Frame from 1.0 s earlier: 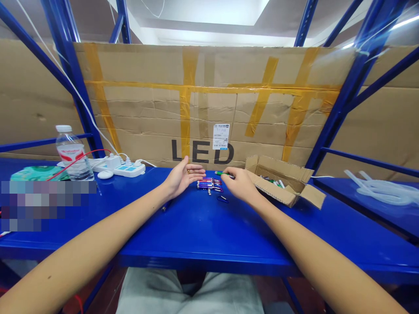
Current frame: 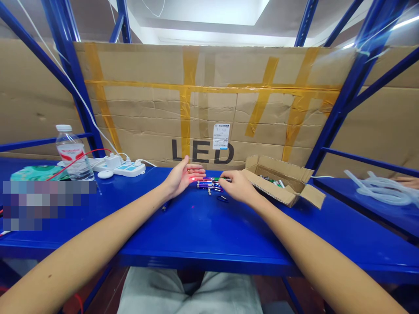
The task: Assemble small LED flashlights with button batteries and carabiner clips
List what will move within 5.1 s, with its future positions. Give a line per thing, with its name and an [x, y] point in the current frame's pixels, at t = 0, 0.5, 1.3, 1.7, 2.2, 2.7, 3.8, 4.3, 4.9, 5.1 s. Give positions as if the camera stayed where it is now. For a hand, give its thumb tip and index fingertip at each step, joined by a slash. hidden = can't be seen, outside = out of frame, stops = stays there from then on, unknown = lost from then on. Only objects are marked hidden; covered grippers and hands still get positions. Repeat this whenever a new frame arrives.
green mini LED flashlight: [221, 179] [218, 177] [205, 176] stops
left hand: [188, 156]/[202, 168] [197, 167]/[198, 169] [186, 176]/[189, 178] [185, 175]/[188, 177] [185, 175]/[188, 177] [185, 176]/[187, 179] [197, 200]/[193, 199] [210, 207]/[205, 204] [205, 191]/[215, 192] [205, 192]/[214, 193]
right hand: [222, 180]/[222, 187] [220, 177]/[219, 184] [205, 174]/[204, 176] [212, 174]/[210, 174] [210, 175]/[207, 176] [209, 175]/[207, 175] [213, 220]/[208, 209] [222, 191]/[218, 188] [221, 185]/[221, 186] [220, 185]/[221, 187]

